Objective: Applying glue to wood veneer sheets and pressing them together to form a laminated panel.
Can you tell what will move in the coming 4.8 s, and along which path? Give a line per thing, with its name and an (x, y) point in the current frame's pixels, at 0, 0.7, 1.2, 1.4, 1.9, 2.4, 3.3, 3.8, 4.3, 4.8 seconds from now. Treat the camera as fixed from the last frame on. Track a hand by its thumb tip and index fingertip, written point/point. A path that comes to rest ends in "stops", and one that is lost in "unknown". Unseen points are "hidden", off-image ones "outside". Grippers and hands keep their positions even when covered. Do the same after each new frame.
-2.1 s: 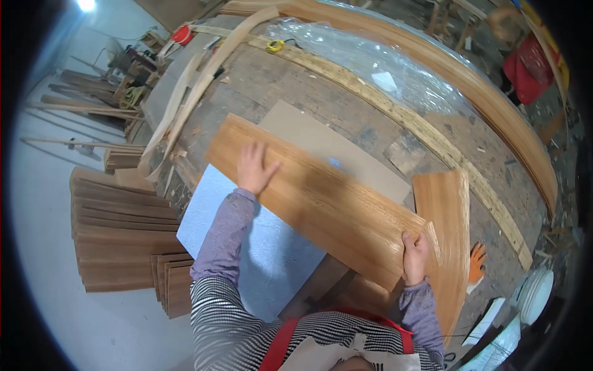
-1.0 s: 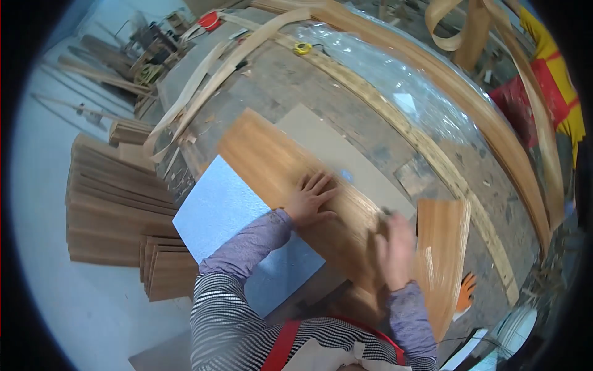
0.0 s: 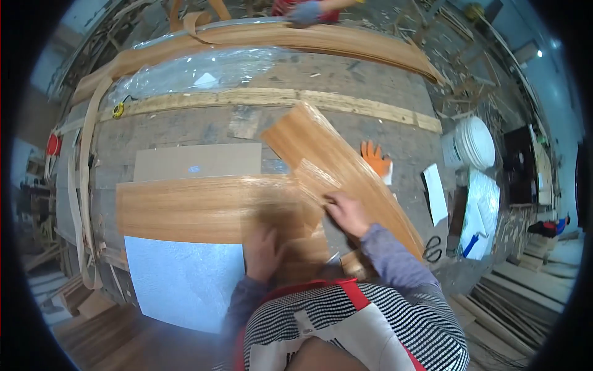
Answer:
long wood veneer sheet: (350, 181) (364, 209) (386, 211) (384, 211) (387, 211) (393, 221) (207, 260) (189, 275) (191, 270) (191, 276)
left hand: (285, 247)/(274, 228) (369, 250)/(370, 254) (386, 244)/(384, 250) (388, 239)/(385, 243) (366, 231)/(370, 244) (368, 156)/(366, 150) (150, 266)/(150, 263) (137, 273)/(137, 270) (146, 272)/(147, 272) (147, 277)/(149, 279)
right hand: (329, 206)/(328, 196) (413, 267)/(413, 268) (408, 276)/(410, 271) (396, 283)/(400, 275) (435, 254)/(434, 242) (438, 275)/(432, 267) (319, 239)/(326, 234) (270, 255)/(272, 249) (269, 257)/(272, 253) (273, 246)/(274, 247)

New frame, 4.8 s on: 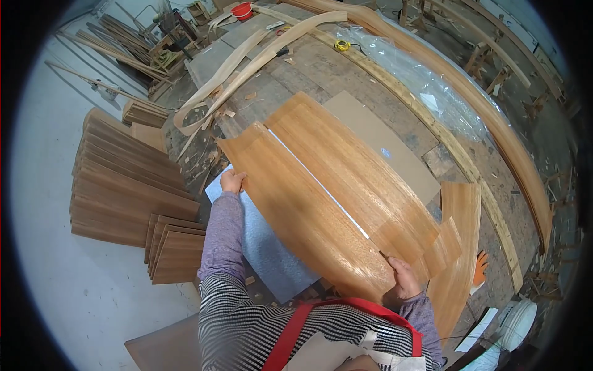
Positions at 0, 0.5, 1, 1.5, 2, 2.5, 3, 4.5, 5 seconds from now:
long wood veneer sheet: (298, 215) (299, 215) (299, 215) (306, 216) (306, 222) (306, 222) (300, 203) (310, 212) (310, 212)
left hand: (245, 172)/(245, 175) (245, 174)/(245, 176) (244, 172)/(238, 170) (291, 170)/(278, 147) (288, 168)/(275, 145) (291, 169)/(276, 147) (356, 262)/(360, 240) (364, 270)/(369, 252) (334, 232)/(333, 220)
right hand: (386, 260)/(386, 262) (389, 271)/(394, 271) (391, 270)/(395, 271) (390, 272)/(393, 273) (388, 269)/(390, 271) (387, 267)/(390, 271) (373, 249)/(374, 238) (389, 259)/(397, 244) (420, 238)/(420, 236)

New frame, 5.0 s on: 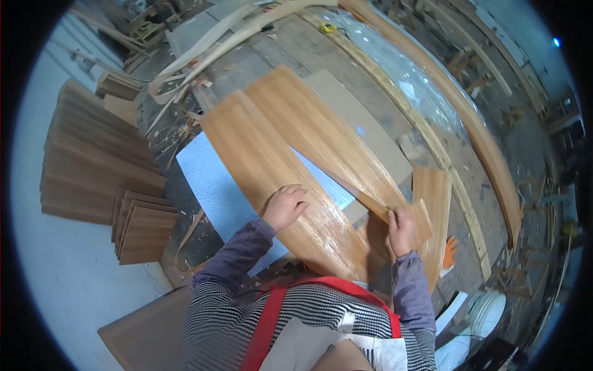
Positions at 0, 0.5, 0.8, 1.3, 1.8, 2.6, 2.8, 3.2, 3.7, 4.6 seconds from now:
long wood veneer sheet: (435, 232) (435, 232) (435, 232) (435, 232) (430, 284) (426, 326) (439, 358) (440, 348) (309, 273) (226, 221)
left hand: (306, 205)/(304, 192) (302, 165)/(297, 164) (279, 106)/(268, 97) (338, 222)/(333, 192) (338, 239)/(345, 215) (408, 297)/(393, 305) (430, 310)/(428, 323) (463, 270)/(468, 264) (218, 184)/(221, 176) (187, 185)/(188, 187)
right hand: (392, 214)/(392, 213) (398, 207)/(397, 210) (376, 230)/(377, 229) (372, 242)/(377, 236) (403, 325)/(410, 324) (423, 359)/(427, 355) outside outside (385, 329)/(387, 324) (302, 285)/(306, 287)

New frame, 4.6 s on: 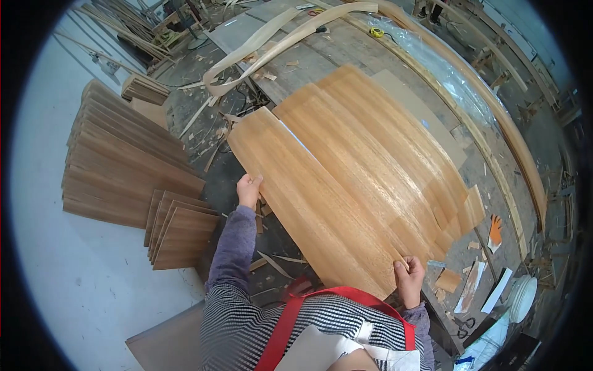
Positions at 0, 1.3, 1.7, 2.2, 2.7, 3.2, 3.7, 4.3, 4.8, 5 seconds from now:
long wood veneer sheet: (310, 209) (316, 217) (316, 218) (314, 225) (307, 210) stops
left hand: (260, 175)/(261, 177) (305, 169)/(292, 145) (305, 169)/(292, 146) (302, 168)/(291, 144) (333, 211)/(331, 182) (353, 244)/(357, 222) (326, 192)/(329, 167) (278, 135)/(272, 117) (315, 167)/(312, 143) (325, 186)/(326, 163)
right hand: (397, 263)/(401, 264) (399, 271)/(402, 272) (403, 267)/(406, 268) (395, 264)/(399, 265) (411, 272)/(416, 271) (362, 246)/(376, 222) (363, 248)/(379, 225) unknown

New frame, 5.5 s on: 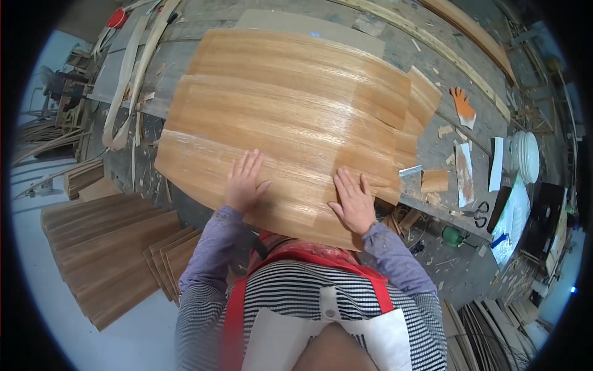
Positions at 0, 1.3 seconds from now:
long wood veneer sheet: (283, 122) (299, 120)
left hand: (269, 182)/(262, 155) (178, 102)/(177, 102)
right hand: (332, 204)/(338, 177) (333, 179)/(333, 170)

